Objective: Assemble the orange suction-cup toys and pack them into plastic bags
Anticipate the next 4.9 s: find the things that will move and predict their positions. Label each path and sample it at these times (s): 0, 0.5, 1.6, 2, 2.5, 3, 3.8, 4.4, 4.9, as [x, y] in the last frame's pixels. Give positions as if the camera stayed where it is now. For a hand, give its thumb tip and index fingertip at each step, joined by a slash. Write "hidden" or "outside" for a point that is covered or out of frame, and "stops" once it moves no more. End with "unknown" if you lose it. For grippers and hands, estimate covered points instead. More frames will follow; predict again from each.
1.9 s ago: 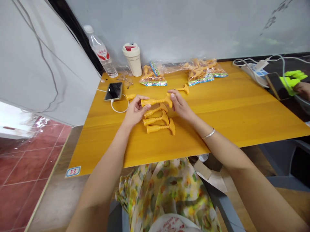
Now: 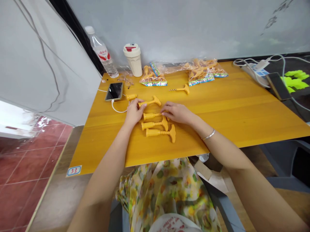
orange T-handled toy: [161, 133] [161, 133] [161, 133] [161, 133] [161, 133] [161, 133] [161, 133] [152, 132] [153, 122]
orange T-handled toy: [155, 124] [155, 126] [155, 126] [155, 126] [155, 126] [155, 126] [155, 126] [149, 127] [149, 117]
orange T-handled toy: [150, 102] [156, 109] [156, 109] [156, 109] [156, 109] [156, 109] [154, 110] [155, 109] [153, 102]
orange T-handle with metal spiral: [185, 89] [181, 88] [163, 99] [168, 100] [169, 98] [166, 96] [156, 98] [159, 96] [159, 92]
orange plastic sleeve: [132, 97] [132, 95] [151, 101] [150, 101] [149, 100] [146, 98] [142, 99] [149, 100] [150, 97]
left hand: [145, 104]/[143, 103] [139, 100]/[137, 94] [152, 104]/[154, 98] [152, 103]/[153, 99] [153, 102]/[151, 98] [150, 100]/[148, 96] [143, 100]/[141, 98] [134, 96]/[140, 94] [134, 91]/[146, 88]
right hand: [163, 114]/[160, 113] [182, 94]/[181, 84] [164, 102]/[161, 98] [166, 98]/[166, 89] [167, 98]/[166, 103] [168, 95]/[168, 92] [162, 108]/[161, 108] [146, 138]/[151, 113] [148, 127]/[146, 109]

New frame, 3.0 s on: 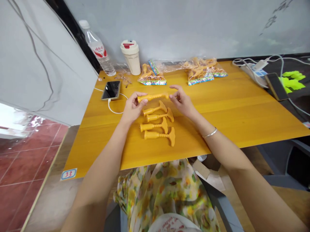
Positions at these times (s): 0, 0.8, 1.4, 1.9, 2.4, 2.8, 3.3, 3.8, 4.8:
orange T-handled toy: [160, 135] [160, 135] [151, 133] [152, 123] [161, 119] [160, 121] stops
orange T-handled toy: [155, 126] [155, 126] [148, 127] [148, 117] [154, 112] stops
orange T-handled toy: [160, 117] [160, 117] [150, 117] [152, 111] [154, 106] stops
orange T-handled toy: [155, 110] [153, 110] [154, 109] [152, 101] [151, 99] stops
orange T-handle with metal spiral: [166, 95] [155, 97] [158, 95] [158, 92] stops
left hand: [149, 100]/[147, 95] [142, 99]/[139, 97] [132, 95]/[138, 93] [132, 90]/[144, 87] [133, 91]/[147, 91] unknown
right hand: [167, 94]/[168, 92] [161, 108]/[160, 108] [144, 139]/[150, 113] [146, 128]/[145, 109] [161, 102]/[165, 93] [162, 98]/[162, 92] [171, 92]/[167, 89] [168, 103]/[170, 96] [170, 86]/[173, 77]

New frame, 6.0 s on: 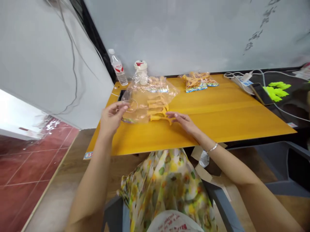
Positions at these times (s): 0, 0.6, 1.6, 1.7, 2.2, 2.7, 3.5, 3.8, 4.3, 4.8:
orange T-handled toy: [161, 118] [160, 117] [158, 138] [158, 139] [158, 148] [137, 144] [140, 133] [143, 132] [140, 138] [132, 139]
clear plastic bag with colorful header: [148, 102] [129, 129] [127, 133] [127, 133] [138, 135] [143, 134] [147, 128] [146, 124] [141, 139] [140, 137]
left hand: [127, 106]/[127, 106] [110, 147]/[113, 134] [138, 139]/[141, 128] [137, 140]/[140, 127] [151, 146]/[155, 130] [158, 149]/[165, 135] [156, 150]/[159, 133] [155, 150]/[152, 134] [157, 167]/[158, 153] [159, 158]/[152, 139]
right hand: [175, 114]/[166, 114] [169, 126]/[165, 118] [168, 154]/[168, 147] [167, 155]/[168, 148] [162, 142]/[163, 145] [154, 140]/[154, 141] [157, 134]/[158, 133] [159, 133]/[157, 131] [155, 145]/[149, 144] [152, 147]/[146, 141]

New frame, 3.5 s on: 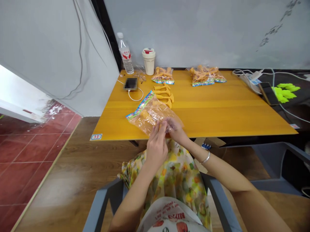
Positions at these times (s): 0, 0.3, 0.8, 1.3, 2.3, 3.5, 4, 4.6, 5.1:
orange T-handled toy: [149, 118] [153, 117] [148, 123] [141, 122] [138, 112] stops
orange T-handled toy: [164, 103] [164, 103] [164, 103] [164, 103] [164, 103] [160, 127] [137, 122] [139, 124] [139, 121]
clear plastic bag with colorful header: [153, 117] [153, 112] [146, 126] [146, 125] [139, 121] [137, 119] [137, 121] [143, 124] [145, 122]
left hand: [161, 137]/[166, 121] [161, 137]/[159, 121] [161, 153]/[162, 141] [163, 146]/[159, 126] [154, 135]/[150, 123] [157, 126]/[159, 126] [160, 131]/[164, 129] [149, 132]/[146, 124] [136, 127]/[123, 119]
right hand: [163, 123]/[164, 122] [166, 122]/[163, 120] [159, 133]/[154, 132] [157, 135]/[151, 129] [165, 123]/[162, 125] [161, 136]/[159, 132] [151, 131]/[148, 130] [151, 128]/[144, 127] [172, 114]/[166, 118]

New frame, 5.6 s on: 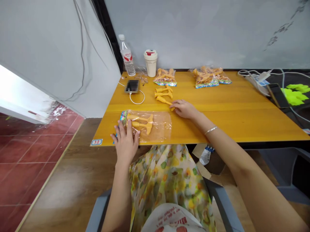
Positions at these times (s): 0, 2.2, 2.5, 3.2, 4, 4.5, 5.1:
orange T-handled toy: [165, 101] hidden [146, 133] [146, 131] [151, 131] stops
orange T-handled toy: [164, 94] [164, 94] [164, 94] [164, 94] [164, 94] [159, 94] [192, 102]
left hand: [139, 131]/[128, 120] [181, 149]/[187, 134] [185, 153]/[187, 137] [146, 133]/[132, 122] [149, 124]/[145, 112] [152, 121]/[149, 113] [175, 124]/[165, 109]

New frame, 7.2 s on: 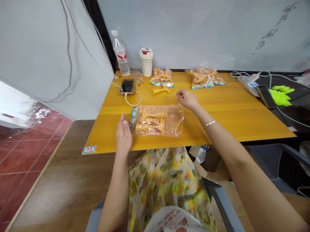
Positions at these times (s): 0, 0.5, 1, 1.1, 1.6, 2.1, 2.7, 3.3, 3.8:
orange T-handle with metal spiral: [165, 90] [164, 89] [190, 120] [181, 120] [169, 120] [163, 121] hidden hidden hidden
orange plastic sleeve: [156, 91] [177, 103] [207, 119] [200, 120] [188, 121] [187, 121] [185, 126] hidden hidden
clear plastic bag with colorful header: [157, 121] [157, 121] [157, 121] [157, 121] [154, 123] [152, 127] [146, 128] [148, 131] [150, 130]
left hand: [124, 120]/[123, 113] [123, 120]/[123, 114] [154, 127]/[147, 116] [177, 131]/[167, 118] [172, 130]/[174, 129] [161, 121]/[153, 114] [176, 129]/[171, 122] [178, 134]/[183, 133] [181, 137]/[185, 136]
right hand: [177, 96]/[175, 96] [162, 91]/[159, 88] [204, 114]/[208, 114] [197, 117]/[201, 117] [184, 116]/[187, 117] [184, 115]/[187, 117] [182, 122]/[183, 122] [161, 146]/[158, 138] [168, 138]/[163, 139]

